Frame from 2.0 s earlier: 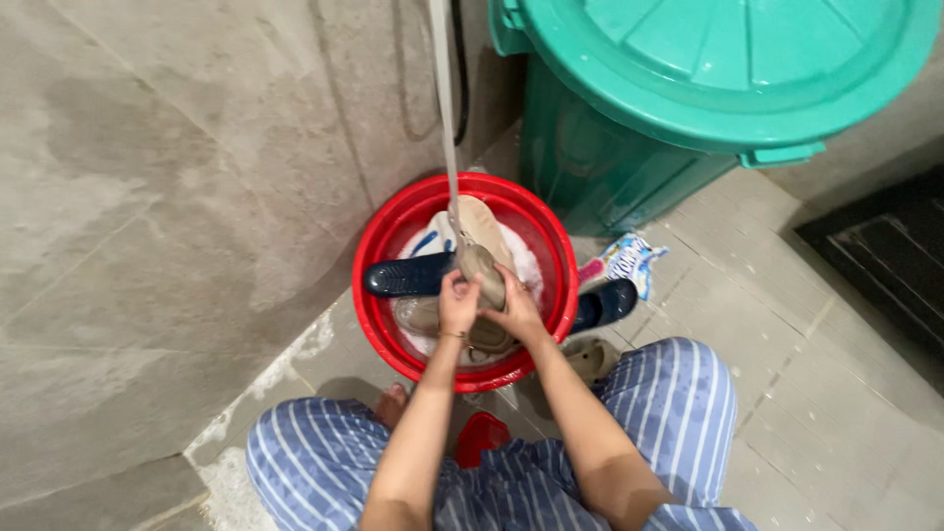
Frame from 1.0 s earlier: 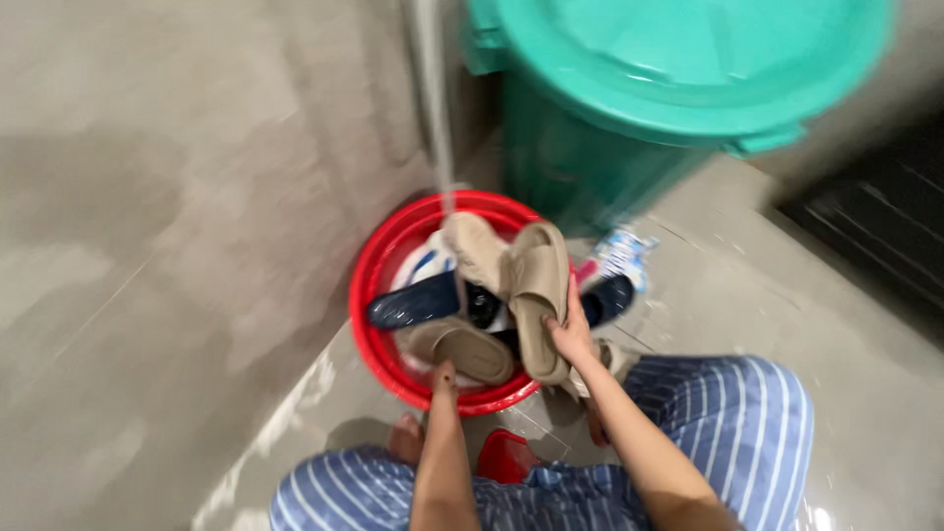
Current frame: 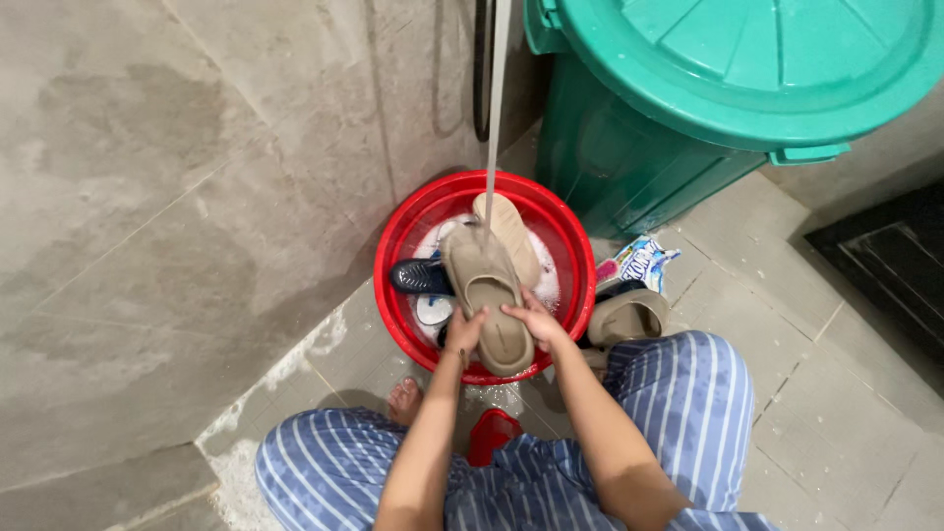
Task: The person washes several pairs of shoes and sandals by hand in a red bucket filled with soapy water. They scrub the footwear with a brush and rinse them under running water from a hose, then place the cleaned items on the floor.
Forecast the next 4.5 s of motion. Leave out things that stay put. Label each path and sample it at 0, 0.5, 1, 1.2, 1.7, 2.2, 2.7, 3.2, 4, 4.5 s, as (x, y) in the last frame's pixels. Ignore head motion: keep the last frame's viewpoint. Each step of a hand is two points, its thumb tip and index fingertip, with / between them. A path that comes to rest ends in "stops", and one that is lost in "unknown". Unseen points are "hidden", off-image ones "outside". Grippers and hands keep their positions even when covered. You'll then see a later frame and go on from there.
taupe slide sandal: (488, 299) (519, 276) (544, 258) (628, 294) (643, 257) stops
navy slide sandal: (425, 276) (425, 276) (425, 276) (452, 263) (449, 252) (524, 289) (653, 304) (648, 336) stops
white and blue flip-flop: (456, 240) (456, 240) (456, 240) (456, 240) (456, 240) (456, 240) (456, 240) (430, 266) (496, 268) (487, 247)
left hand: (486, 308)/(477, 301) (508, 289)/(490, 271) (458, 256)/(446, 252) (424, 275)/(410, 287) (445, 256)/(423, 259) (518, 335)/(529, 321) (444, 317)/(434, 299) (454, 290)/(444, 291) (476, 254)/(464, 238) (489, 238)/(482, 227)
right hand: (504, 309)/(512, 286) (516, 296)/(521, 291) (548, 285)/(577, 264) (635, 307)/(646, 308) (597, 294)/(595, 295) (551, 308)/(537, 294) (641, 304)/(673, 309) (604, 296)/(622, 279) (502, 289)/(508, 255) (489, 291)/(496, 264)

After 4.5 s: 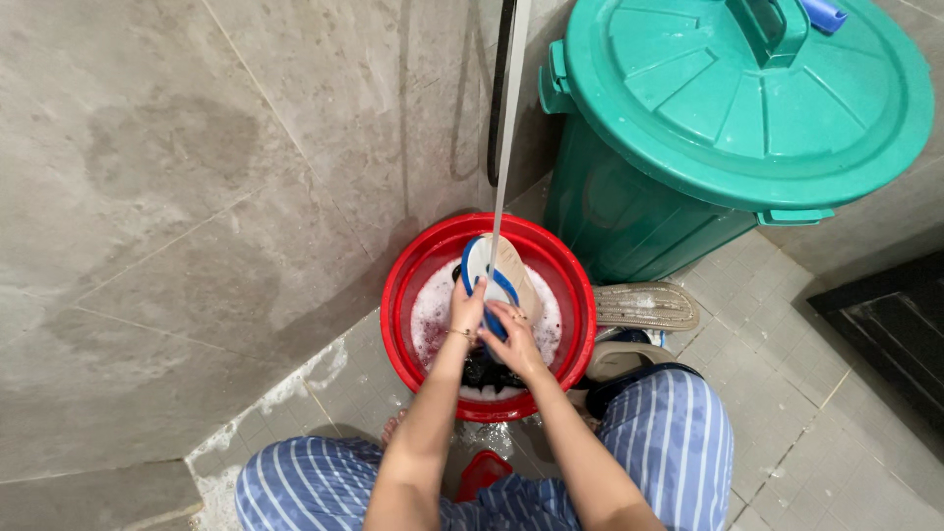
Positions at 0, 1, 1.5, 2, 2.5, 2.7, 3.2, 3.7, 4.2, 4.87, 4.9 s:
taupe slide sandal: (645, 307) (645, 307) (645, 307) (624, 296) (641, 290) (591, 291) (477, 288) (527, 266) (494, 280) (645, 329) (645, 329)
white and blue flip-flop: (485, 285) (496, 322) (638, 332) (619, 316) stops
black strappy sandal: (491, 372) (467, 363) (498, 366) (470, 326) (442, 349) (430, 345) (381, 418) (396, 410) (439, 388) (542, 367) (537, 363)
left hand: (488, 278)/(482, 267) (473, 376)/(448, 344) (485, 354)/(478, 345) (466, 341)/(468, 326) (433, 355)/(423, 342) (427, 350)/(420, 335) (399, 396)/(395, 380) (415, 398)/(413, 382) (454, 387)/(453, 372) (535, 366)/(535, 354) (540, 359)/(540, 346)
right hand: (487, 328)/(494, 303) (526, 335)/(526, 336) (641, 363)/(654, 370) (595, 288)/(577, 300) (626, 284)/(633, 287) (562, 314)/(588, 306) (487, 340)/(500, 296) (507, 316)/(526, 289) (522, 310)/(513, 291) (564, 365)/(559, 339) (558, 371)/(546, 343)

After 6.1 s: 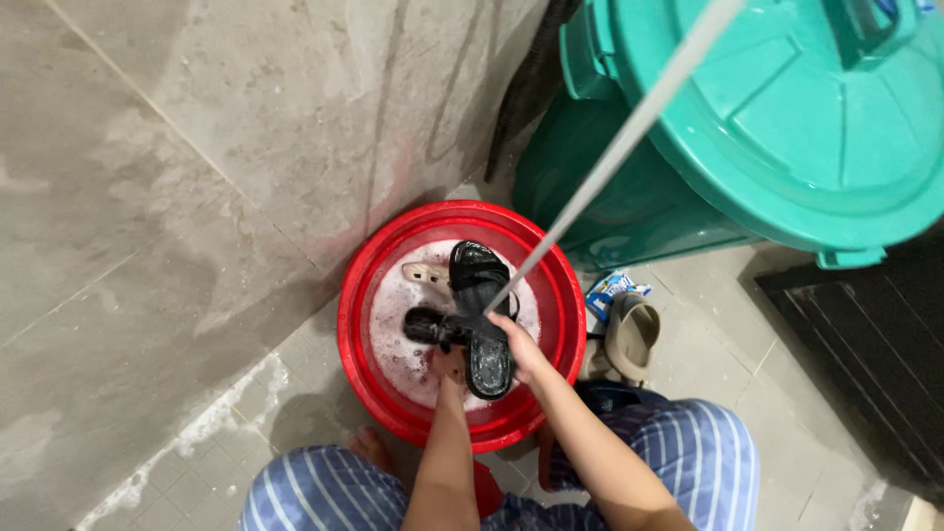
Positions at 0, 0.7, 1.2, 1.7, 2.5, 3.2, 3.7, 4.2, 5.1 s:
white and blue flip-flop: (534, 383) (534, 383) (534, 383) (460, 354) (489, 310) (637, 318) (674, 336) stops
black strappy sandal: (482, 317) (658, 361) (729, 430) stops
black strappy sandal: (440, 327) (478, 328) (520, 356) (656, 344) (654, 369) stops
cream perforated clog: (429, 276) (429, 276) (429, 276) (429, 276) (429, 276) (429, 276) (468, 284) (450, 333) (480, 317)
left hand: (459, 341)/(450, 342) (475, 332)/(460, 315) (504, 366)/(532, 352) (432, 347)/(416, 322) (481, 330)/(485, 317) (459, 382)/(445, 358) (446, 407)/(435, 402) (448, 412)/(437, 404) (479, 347)/(450, 316)
right hand: (491, 316)/(478, 322) (645, 342)/(693, 374) (599, 347)/(543, 340) (645, 344)/(665, 358) (501, 348)/(520, 307) (622, 324)/(609, 317) (494, 318)/(506, 282) (437, 382)/(454, 380) (500, 365)/(499, 335)

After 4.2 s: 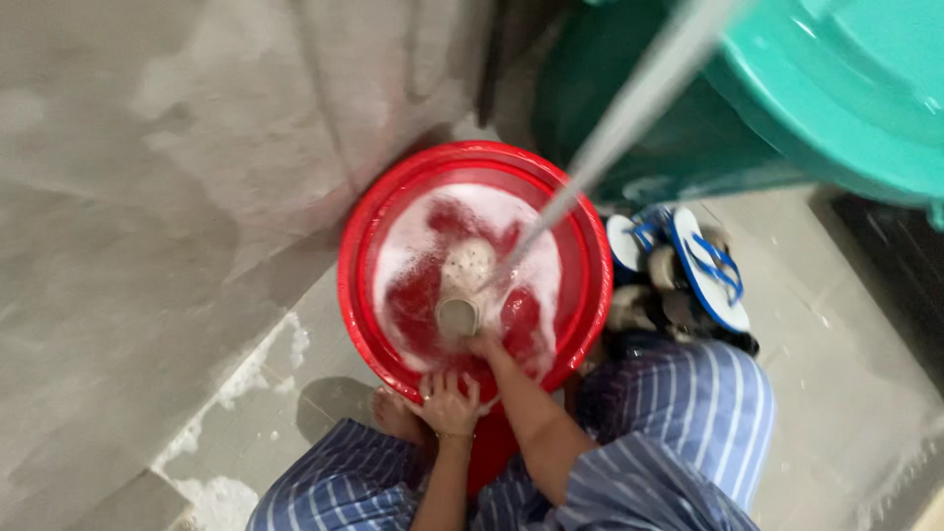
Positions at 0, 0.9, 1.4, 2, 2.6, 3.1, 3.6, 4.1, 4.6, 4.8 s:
red plastic basin: (475, 277) (475, 277) (475, 277) (475, 277) (475, 277) (476, 263) (476, 276) (485, 339) (394, 384) (407, 357)
cream perforated clog: (465, 289) (495, 292) (501, 299) (509, 292) (497, 252) (689, 280) (683, 287) stops
left hand: (465, 375)/(453, 368) (490, 310)/(457, 279) (488, 295)/(473, 279) (493, 291)/(484, 277) (495, 294)/(498, 278) (484, 362)/(465, 348) (484, 397)/(466, 366) (563, 441)/(544, 414) (533, 433)/(523, 408) (518, 429)/(506, 404)
right hand: (454, 341)/(472, 337) (514, 328)/(512, 294) (528, 306)/(515, 301) (534, 300)/(520, 297) (532, 333)/(546, 309) (656, 280)/(652, 281) (581, 294)/(606, 289) (462, 414)/(494, 382) outside/(382, 509) (388, 489)/(405, 461)

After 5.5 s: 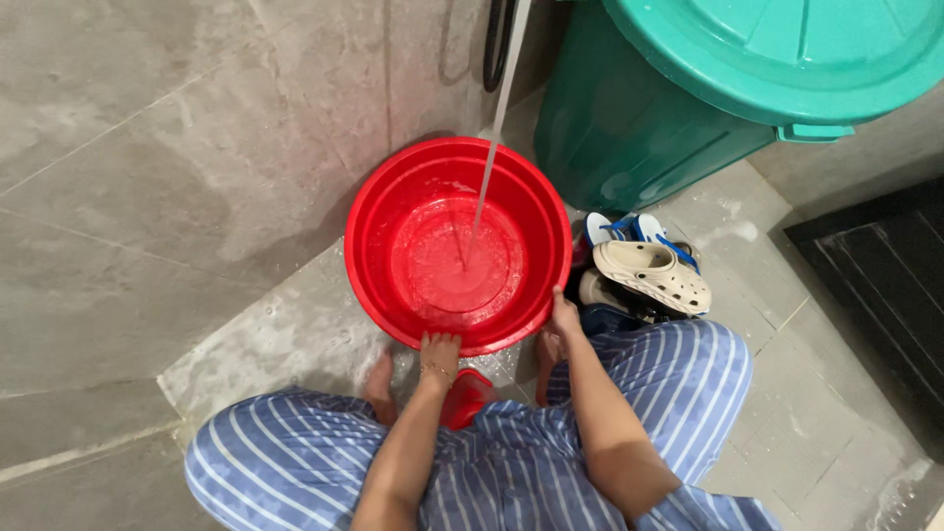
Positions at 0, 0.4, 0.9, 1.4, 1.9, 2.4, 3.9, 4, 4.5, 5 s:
red plastic basin: (457, 248) (468, 245) (502, 294) (478, 241) (482, 246) (487, 247) (466, 268) (466, 272) (474, 267) (474, 267)
left hand: (454, 351)/(456, 342) (481, 351)/(485, 339) (496, 323)/(480, 303) (508, 345)/(505, 326) (399, 289)/(380, 293) (425, 242)/(415, 229) (395, 323)/(384, 324) (399, 327)/(383, 318) (437, 235)/(432, 230) (470, 172)/(488, 182)
right hand: (560, 280)/(552, 299) (580, 242)/(574, 254) (568, 221)/(562, 219) (593, 259)/(585, 259) (556, 300)/(601, 284) (564, 316)/(588, 301) (550, 308)/(584, 293) (546, 311)/(582, 294) (539, 258)/(541, 254) (475, 165)/(469, 181)

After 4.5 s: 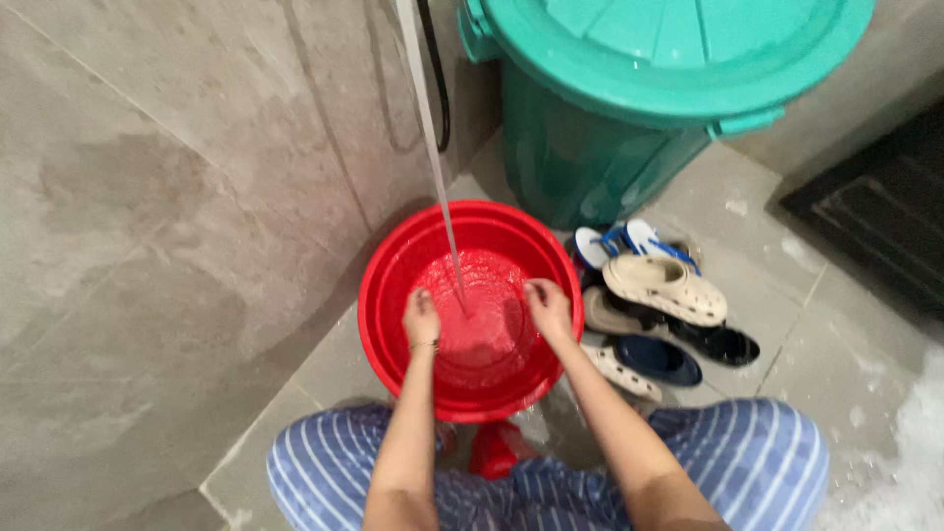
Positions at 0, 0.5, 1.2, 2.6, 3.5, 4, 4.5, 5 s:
red plastic basin: (470, 311) (470, 311) (463, 305) (476, 308) (521, 348) (685, 286) (540, 288) (477, 301)
left hand: (426, 290)/(422, 285) (443, 224)/(463, 227) (385, 345)/(367, 355) (423, 360)/(395, 360) (443, 363)/(431, 340) (723, 339)/(690, 258) (493, 353)/(462, 308) (419, 374)/(420, 363)
right hand: (529, 288)/(530, 283) (443, 217)/(443, 233) (566, 332)/(587, 313) (492, 401)/(487, 398) (606, 368)/(616, 357) (818, 378)/(797, 359) (596, 396)/(612, 381) (505, 394)/(493, 378)

